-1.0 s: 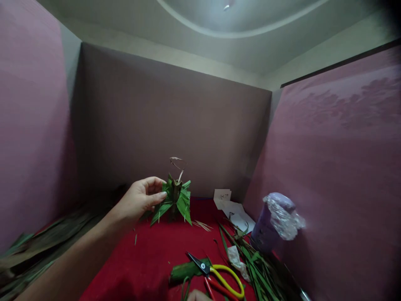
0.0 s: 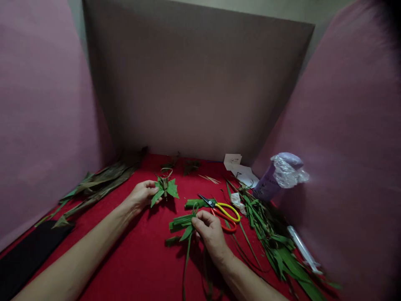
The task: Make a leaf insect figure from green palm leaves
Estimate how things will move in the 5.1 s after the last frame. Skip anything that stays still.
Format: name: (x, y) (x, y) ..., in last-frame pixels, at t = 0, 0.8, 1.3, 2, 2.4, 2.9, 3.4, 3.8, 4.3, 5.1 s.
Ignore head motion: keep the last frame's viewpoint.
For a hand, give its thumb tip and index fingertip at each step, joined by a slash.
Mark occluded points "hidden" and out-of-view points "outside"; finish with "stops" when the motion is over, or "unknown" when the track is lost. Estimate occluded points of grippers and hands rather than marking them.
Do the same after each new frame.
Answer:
left hand: (163, 191)/(159, 187) (160, 191)/(155, 187) (159, 191)/(155, 188) (162, 191)/(157, 188) (163, 191)/(155, 191) (164, 192)/(156, 191) (163, 191)/(156, 191) (160, 192)/(154, 191) (193, 220)/(194, 208) (192, 222)/(190, 222)

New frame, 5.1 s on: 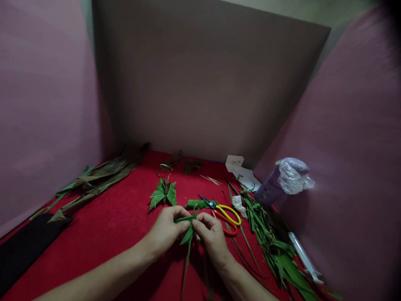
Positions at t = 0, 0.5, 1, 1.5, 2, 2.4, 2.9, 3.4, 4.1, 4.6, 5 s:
partly woven palm leaf figure with long strips: (189, 226) (189, 220) (188, 220) (191, 218) (190, 222) (189, 222) (193, 215) (193, 215) (192, 218) (193, 223) (196, 212)
left hand: (193, 223)/(191, 222) (192, 217)/(188, 216) (192, 217)/(188, 215) (193, 217)/(192, 214) (192, 212)/(192, 216) (191, 213)/(193, 218) (189, 214)/(193, 214) (183, 210)/(190, 208) (189, 212)/(191, 216) (192, 220)/(195, 214) (189, 216)/(189, 212)
right hand: (192, 220)/(198, 228) (199, 213)/(193, 228) (192, 221)/(191, 226) (191, 221)/(194, 226) (191, 224)/(193, 228) (192, 224)/(193, 229) (191, 224)/(192, 221) (192, 222)/(195, 208) (194, 223)/(196, 215) (198, 224)/(199, 210) (201, 218)/(206, 201)

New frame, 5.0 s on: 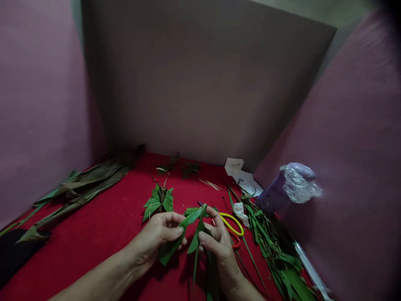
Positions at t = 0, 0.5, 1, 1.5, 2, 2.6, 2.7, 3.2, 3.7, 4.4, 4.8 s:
partly woven palm leaf figure with long strips: (196, 225) (192, 223) (189, 233) (189, 234) (189, 235) (188, 233) (188, 233) (188, 232) (189, 235) stops
left hand: (188, 230)/(188, 225) (185, 228)/(185, 219) (188, 235)/(185, 229) (187, 239)/(188, 232) (189, 235)/(183, 238) (188, 234)/(181, 236) (188, 235)/(183, 235) (188, 233)/(179, 235) (189, 232)/(179, 241) (192, 235)/(185, 241) (190, 237)/(186, 240)
right hand: (201, 233)/(206, 211) (197, 237)/(201, 229) (191, 240)/(195, 233) (190, 243)/(194, 223) (191, 244)/(190, 225) (190, 243)/(191, 230) (190, 243)/(190, 230) (193, 237)/(190, 227) (195, 242)/(189, 233) (197, 236)/(194, 242) (199, 232)/(196, 233)

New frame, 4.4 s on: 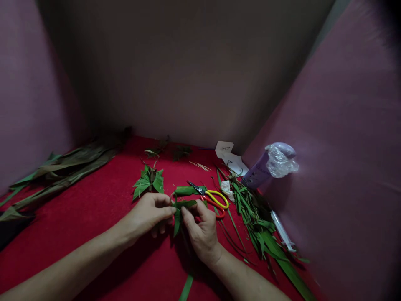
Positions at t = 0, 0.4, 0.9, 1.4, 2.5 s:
right hand: (184, 209)/(182, 215) (187, 206)/(184, 207) (186, 207)/(183, 212) (180, 222)/(173, 212) (182, 211)/(184, 219)

